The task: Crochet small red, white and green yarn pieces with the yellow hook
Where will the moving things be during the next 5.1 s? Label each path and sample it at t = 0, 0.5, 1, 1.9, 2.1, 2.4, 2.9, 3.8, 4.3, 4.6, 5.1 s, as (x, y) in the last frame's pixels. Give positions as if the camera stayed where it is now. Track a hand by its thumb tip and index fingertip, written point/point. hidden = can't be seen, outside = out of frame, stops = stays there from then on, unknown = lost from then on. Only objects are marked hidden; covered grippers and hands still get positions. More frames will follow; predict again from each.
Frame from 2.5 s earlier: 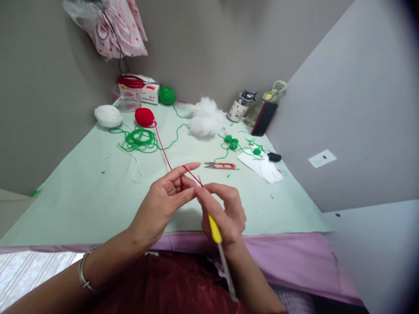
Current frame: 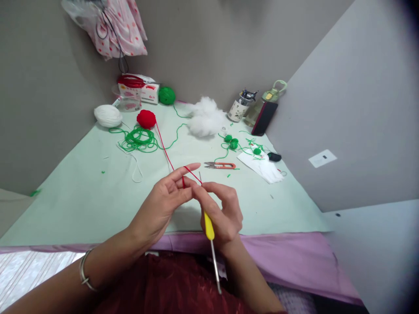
yellow crochet hook: (209, 225) (243, 193) (249, 192) (238, 208) (241, 182) (209, 223) (239, 197) (249, 196) (234, 184) (235, 182) (239, 185)
left hand: (201, 183)/(200, 165) (204, 187)/(205, 170) (198, 180)/(201, 169) (204, 186)/(204, 166) (199, 183)/(204, 166) (202, 185)/(201, 164) (203, 185)/(203, 167) (197, 180)/(202, 171) (197, 177)/(199, 167) (194, 173)/(199, 164) (193, 175)/(196, 165)
right hand: (204, 197)/(194, 191) (217, 183)/(208, 182) (229, 184)/(220, 184) (212, 188)/(207, 181) (227, 182)/(216, 183) (202, 199)/(193, 190) (210, 188)/(202, 185) (223, 186)/(214, 183) (221, 180)/(216, 179) (224, 178)/(217, 179) (226, 180)/(219, 179)

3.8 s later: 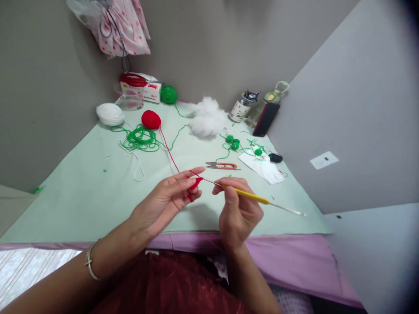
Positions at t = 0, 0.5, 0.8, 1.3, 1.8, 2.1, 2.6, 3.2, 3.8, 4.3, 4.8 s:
yellow crochet hook: (251, 196) (237, 184) (237, 182) (241, 185) (242, 195) (242, 195) (247, 191) (245, 204) (241, 211) (213, 230) (252, 193)
small red crochet piece: (196, 183) (202, 185) (205, 183) (205, 183) (202, 187) (202, 186) (201, 187) stops
left hand: (199, 180)/(204, 171) (199, 176)/(201, 167) (196, 173)/(201, 164) (195, 175)/(198, 165) (201, 177)/(204, 164) (199, 183)/(200, 164) (200, 181)/(200, 167) (201, 184)/(200, 168) (199, 186)/(201, 170) (204, 187)/(199, 163) (202, 185)/(204, 167)
right hand: (225, 186)/(217, 182) (223, 180)/(218, 179) (226, 178)/(219, 179) (228, 180)/(222, 179) (220, 187)/(214, 184) (220, 187)/(215, 185) (225, 186)/(217, 184) (218, 194)/(210, 191) (213, 199)/(205, 194) (201, 201)/(197, 193) (229, 187)/(223, 188)

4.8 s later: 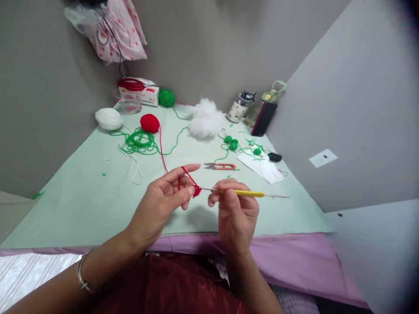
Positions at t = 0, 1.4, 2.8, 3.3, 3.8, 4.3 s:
yellow crochet hook: (247, 193) (232, 194) (208, 169) (185, 180) (183, 176) (183, 177)
small red crochet piece: (196, 191) (200, 194) (190, 160) (188, 164) stops
left hand: (198, 186)/(200, 168) (205, 191)/(203, 168) (195, 158)/(188, 159) (194, 161)/(187, 163) (190, 158)/(180, 157) (187, 164)/(187, 162)
right hand: (225, 188)/(219, 189) (207, 189)/(202, 187) (202, 144)/(202, 156) (187, 157)/(198, 166) (194, 148)/(197, 158) (193, 151)/(192, 159)

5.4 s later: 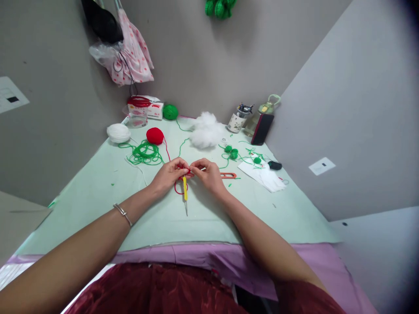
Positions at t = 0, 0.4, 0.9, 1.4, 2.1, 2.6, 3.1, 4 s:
right hand: (190, 167)/(190, 170) (189, 168)/(188, 171) (188, 167)/(189, 174) (198, 160)/(196, 164) (187, 169)/(185, 171) (189, 166)/(189, 169) (188, 164)/(193, 168) (189, 169)/(189, 170)

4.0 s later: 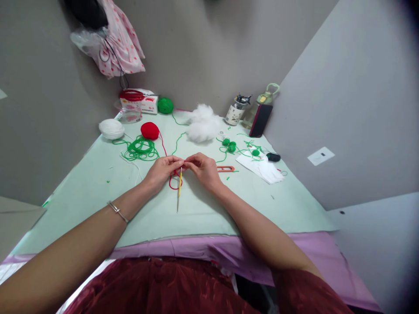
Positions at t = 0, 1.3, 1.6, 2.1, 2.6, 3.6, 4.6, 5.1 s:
yellow crochet hook: (180, 183) (180, 187) (178, 185) (177, 184) (178, 185) (179, 189) (200, 156) (193, 157)
small red crochet piece: (184, 166) (182, 169) (179, 168) (175, 167) (179, 165) (179, 163) (183, 161) (174, 156)
orange thread snips: (223, 168) (223, 168) (223, 168) (212, 159) (189, 167) (211, 155) stops
left hand: (188, 162)/(184, 164) (188, 165)/(183, 166) (184, 163)/(179, 163) (180, 160)/(178, 157) (184, 160)/(181, 158) (184, 161)/(181, 158) (187, 161)/(187, 161) (179, 151)/(174, 155)
right hand: (185, 163)/(186, 165) (189, 163)/(190, 165) (200, 160)/(200, 162) (213, 163)/(210, 166) (189, 163)/(194, 177) (181, 179)/(175, 182) (185, 156)/(185, 157) (179, 154)/(176, 154)

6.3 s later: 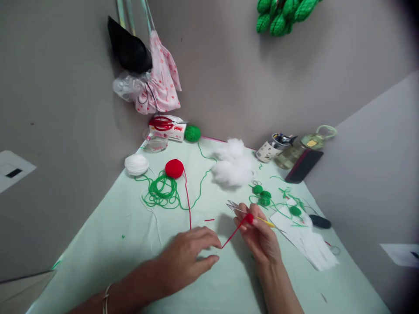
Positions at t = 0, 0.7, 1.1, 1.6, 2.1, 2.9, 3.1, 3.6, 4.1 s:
yellow crochet hook: (263, 222) (286, 247) (279, 244) (284, 243) (282, 233) (278, 229) (279, 248) (292, 240) (268, 227)
small red crochet piece: (249, 219) (260, 238) (256, 235) (264, 235) (261, 221) (257, 220) (253, 250) (268, 250) (245, 234)
white yarn strand: (156, 223) (141, 221) (143, 181) (200, 187) (236, 236) (227, 205) (225, 210) (238, 208) (234, 207)
left hand: (219, 259)/(228, 254) (126, 212)/(121, 219) (153, 180)/(148, 187) (203, 157)/(198, 160) (225, 240)/(235, 248) (219, 202)/(223, 208) (221, 191)/(222, 196) (231, 196)/(236, 203) (232, 199)/(236, 198)
right hand: (249, 217)/(255, 220) (263, 239)/(266, 240) (260, 237)/(262, 237) (266, 236)/(269, 238) (262, 222)/(265, 221) (259, 221)/(265, 228) (255, 252)/(260, 255) (277, 239)/(271, 248) (240, 220)/(235, 224)

